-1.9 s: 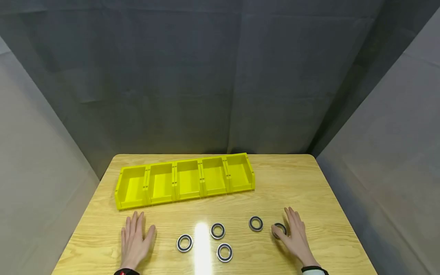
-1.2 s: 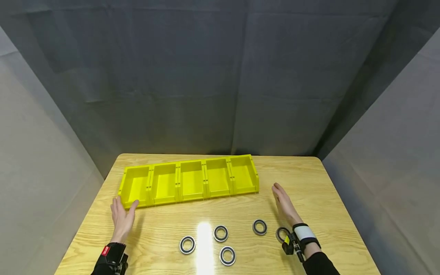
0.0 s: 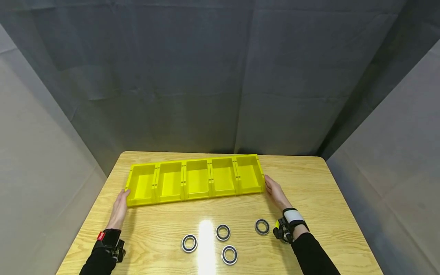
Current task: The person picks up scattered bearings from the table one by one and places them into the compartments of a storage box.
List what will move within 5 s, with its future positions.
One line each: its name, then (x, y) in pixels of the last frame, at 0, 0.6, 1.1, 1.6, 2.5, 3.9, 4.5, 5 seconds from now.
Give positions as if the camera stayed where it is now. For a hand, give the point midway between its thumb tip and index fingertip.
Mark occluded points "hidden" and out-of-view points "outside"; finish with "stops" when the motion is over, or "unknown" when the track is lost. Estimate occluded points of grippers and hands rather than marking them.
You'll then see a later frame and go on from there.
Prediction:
black and silver ring bearing: (283, 234) (283, 234) (283, 234) (283, 234) (283, 234) (262, 220) (261, 206) (257, 192)
right hand: (266, 175) (266, 176) (266, 176) (271, 181) (261, 206) (257, 218) (257, 203) (254, 189)

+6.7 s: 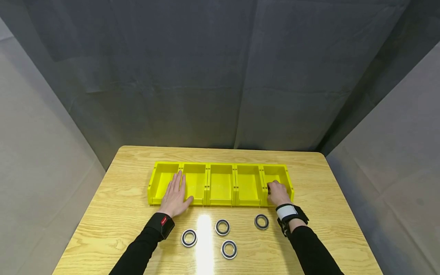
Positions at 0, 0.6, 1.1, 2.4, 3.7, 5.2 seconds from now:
black and silver ring bearing: (261, 222) (261, 222) (261, 222) (261, 222) (261, 222) (257, 203)
right hand: (269, 189) (270, 188) (270, 185) (257, 218) (256, 221) (251, 202)

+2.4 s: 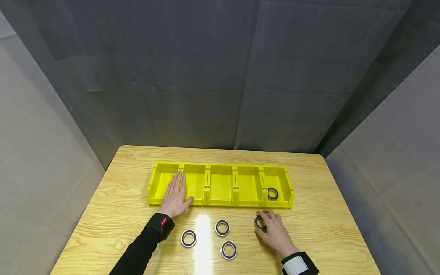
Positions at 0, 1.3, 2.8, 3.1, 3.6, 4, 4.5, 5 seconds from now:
black and silver ring bearing: (261, 222) (260, 223) (257, 204) (254, 200) (250, 195) (247, 192) stops
right hand: (257, 219) (255, 222) (251, 203) (249, 198) (245, 193) (243, 191) stops

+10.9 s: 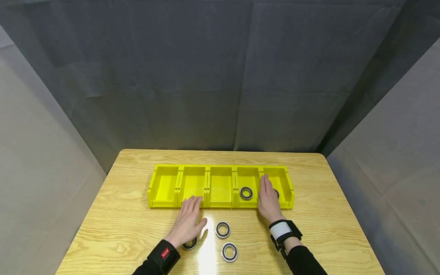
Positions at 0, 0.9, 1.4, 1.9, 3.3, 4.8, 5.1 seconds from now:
left hand: (206, 207) (210, 211) (212, 215) (214, 219) (221, 228) (226, 233) (226, 233)

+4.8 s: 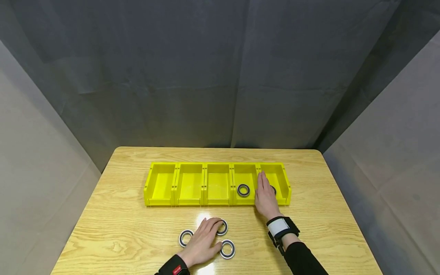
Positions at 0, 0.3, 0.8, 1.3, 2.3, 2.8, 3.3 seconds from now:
left hand: (223, 230) (224, 231) (221, 229) (214, 229) (225, 228) (224, 226) (221, 222)

